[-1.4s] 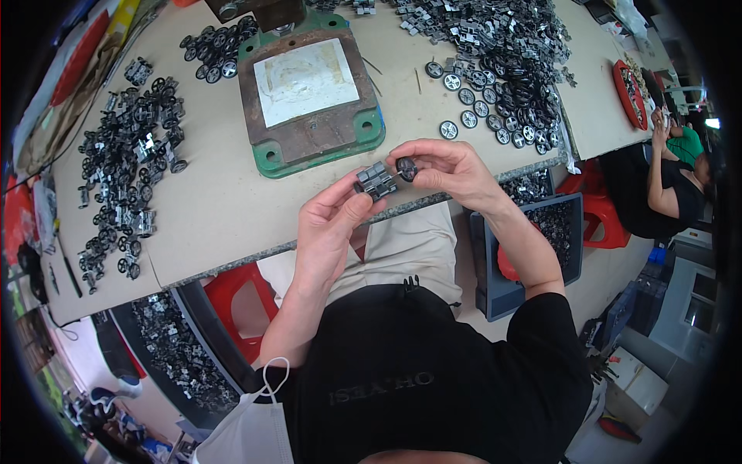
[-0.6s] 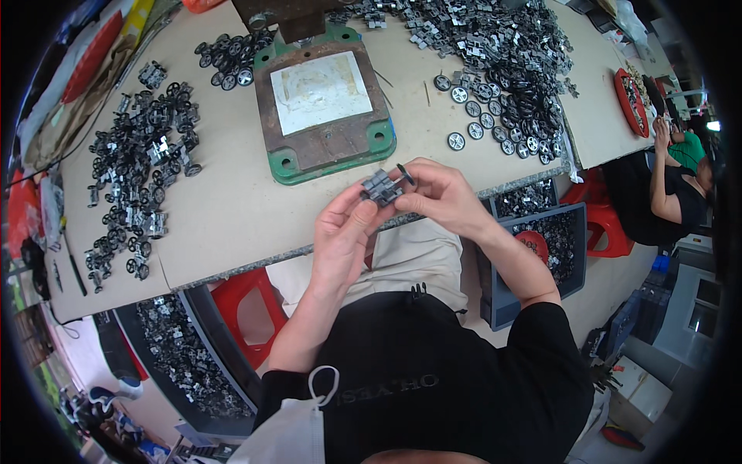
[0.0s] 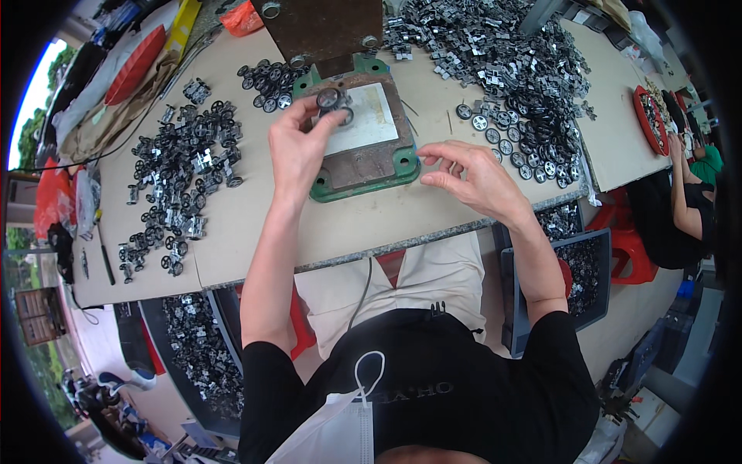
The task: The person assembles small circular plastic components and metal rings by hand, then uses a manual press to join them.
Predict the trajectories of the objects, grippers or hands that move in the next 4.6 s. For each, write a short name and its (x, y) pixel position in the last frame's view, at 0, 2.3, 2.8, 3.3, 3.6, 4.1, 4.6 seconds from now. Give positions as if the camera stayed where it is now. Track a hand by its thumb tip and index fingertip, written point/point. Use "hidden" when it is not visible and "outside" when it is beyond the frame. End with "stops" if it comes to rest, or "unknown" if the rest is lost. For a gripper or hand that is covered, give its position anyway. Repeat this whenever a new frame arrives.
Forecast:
grey plastic chassis with axle: (333, 109) (349, 104) (327, 113) hidden hidden hidden hidden
black spoked wheel: (328, 99) (352, 94) (326, 102) hidden hidden hidden hidden
black spoked wheel: hidden hidden hidden hidden (258, 100) (293, 168) (377, 207)
thin metal axle: (449, 122) (449, 122) (449, 122) (449, 122) (449, 122) (452, 123) (434, 124)
left hand: (340, 117)/(334, 103) (353, 110)/(341, 99) (363, 104)/(349, 92) (218, 126)/(201, 114) (261, 100)/(253, 95) (287, 162)/(298, 146) (362, 205)/(379, 185)

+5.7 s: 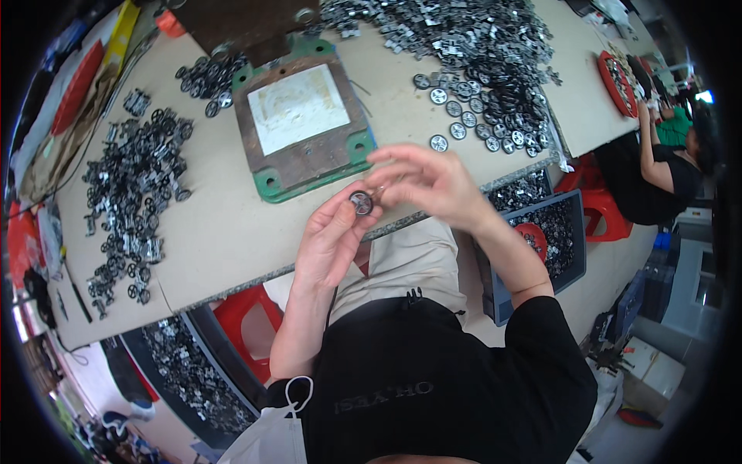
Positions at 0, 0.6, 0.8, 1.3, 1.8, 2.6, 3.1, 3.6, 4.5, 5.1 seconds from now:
thin metal axle: (376, 194) (371, 195) (373, 192) (390, 192) (377, 192) (377, 194) (377, 198) (380, 198) (394, 195) (389, 199)
grey plastic chassis: hidden (442, 68) (443, 69) (421, 168) (420, 169) (401, 175) (400, 177) (395, 181) (386, 192) (384, 197)
left hand: (347, 205)/(365, 184) (343, 205)/(358, 183) (346, 203)/(358, 181) (363, 204)/(367, 181) (349, 204)/(358, 183) (357, 211)/(352, 186) (359, 215)/(352, 190) (365, 213)/(357, 187) (377, 213)/(364, 184) (365, 210)/(366, 182)
right hand: (394, 175)/(384, 165) (443, 81)/(438, 64) (448, 84)/(449, 75) (428, 170)/(419, 153) (429, 175)/(423, 145) (412, 184)/(407, 150) (410, 187)/(405, 154) (398, 194)/(397, 162) (388, 205)/(392, 164) (444, 150)/(436, 130)

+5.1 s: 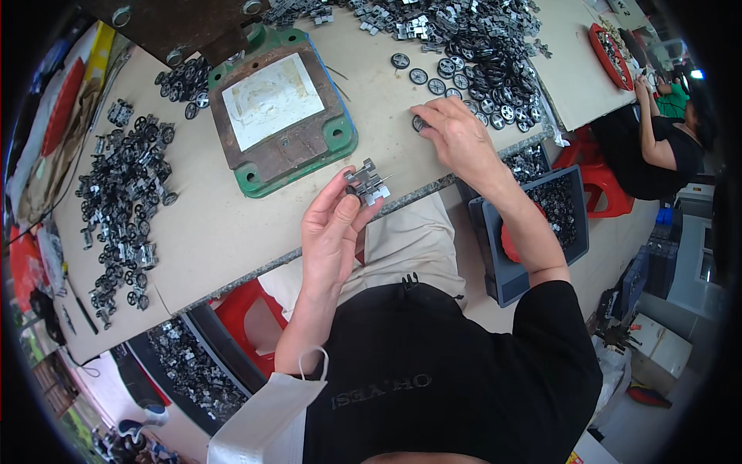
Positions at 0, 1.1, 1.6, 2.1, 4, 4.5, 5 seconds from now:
black spoked wheel: (351, 190) (350, 196) (351, 197) (350, 191) (266, 93) (275, 90) hidden
grey plastic chassis: (368, 183) (370, 191) (370, 192) (368, 186) (254, 87) (262, 86) (126, 150)
black spoked wheel: (420, 123) (396, 179) (394, 181) (393, 176) (255, 74) (265, 77) hidden
left hand: (349, 197)/(348, 169) (350, 206)/(350, 177) (356, 208)/(350, 177) (347, 199)/(343, 171) (265, 89)/(250, 76) (268, 91)/(249, 79) (128, 157)/(112, 155)
right hand: (430, 131)/(419, 110) (404, 196)/(384, 167) (403, 190)/(387, 173) (384, 195)/(372, 178) unknown

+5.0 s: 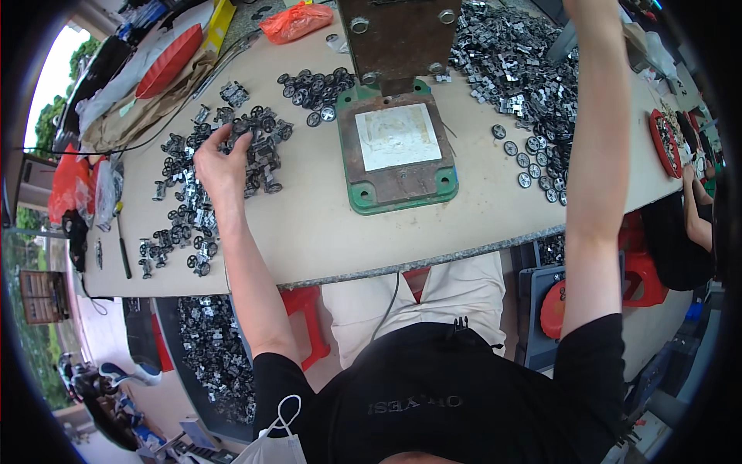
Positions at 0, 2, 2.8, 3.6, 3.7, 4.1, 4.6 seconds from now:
thin metal axle: (450, 130) (431, 214) (430, 218) (435, 217) (436, 217) (441, 215) (447, 213)
grey plastic chassis: hidden hidden hidden (473, 94) (473, 94) (482, 136) (469, 197)
left hand: (241, 137)/(224, 129) (402, 225)/(417, 204) (411, 226)/(417, 206) (410, 223)/(419, 206) unknown

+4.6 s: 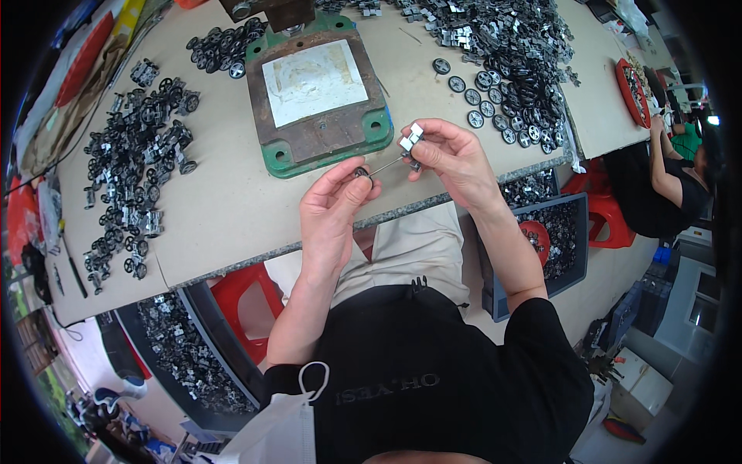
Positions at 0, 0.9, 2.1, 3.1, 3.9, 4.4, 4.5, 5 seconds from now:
thin metal axle: (386, 166) (385, 169) (387, 175) (386, 179) (389, 184) (381, 179) (385, 178) (387, 180)
grey plastic chassis: (413, 145) (414, 148) (412, 155) (407, 157) (407, 158) (401, 157) (404, 156) (407, 158)
left hand: (360, 181)/(360, 159) (367, 188)/(360, 165) (372, 194)/(368, 161) (371, 190)/(368, 164) (375, 193)/(372, 168) (368, 190)/(362, 165) stops
right hand: (418, 148)/(404, 129) (418, 151)/(409, 131) (428, 161)/(418, 128) (414, 170)/(412, 135) (417, 168)/(411, 138) (413, 166)/(405, 139) (417, 166)/(404, 146) (419, 165)/(407, 151)

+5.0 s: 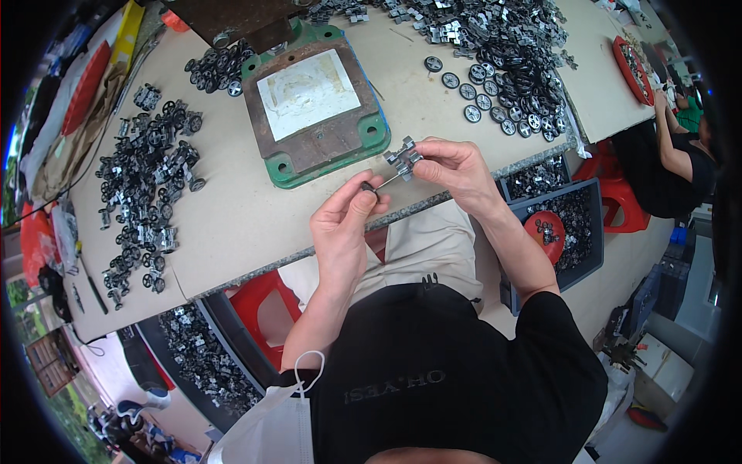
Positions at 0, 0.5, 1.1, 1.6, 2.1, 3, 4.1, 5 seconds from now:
thin metal axle: (387, 182) (390, 179) (391, 180) (391, 176) (390, 178) (394, 169) (380, 171) (394, 168)
black spoked wheel: (369, 189) (371, 188) (370, 188) (369, 184) (369, 183) (376, 176) (364, 176) (370, 179)
grey plastic chassis: (405, 159) (402, 158) (402, 157) (402, 155) (404, 156) (387, 165) (379, 170) (384, 171)
black spoked wheel: (450, 80) (450, 80) (450, 80) (450, 80) (450, 80) (450, 80) (422, 111) (409, 159)
right hand: (416, 165)/(404, 152) (417, 160)/(403, 149) (418, 160)/(403, 152) (417, 159)/(404, 147) (415, 163)/(403, 151) (398, 174)/(391, 155) (433, 123)/(422, 101) (411, 159)/(402, 160)

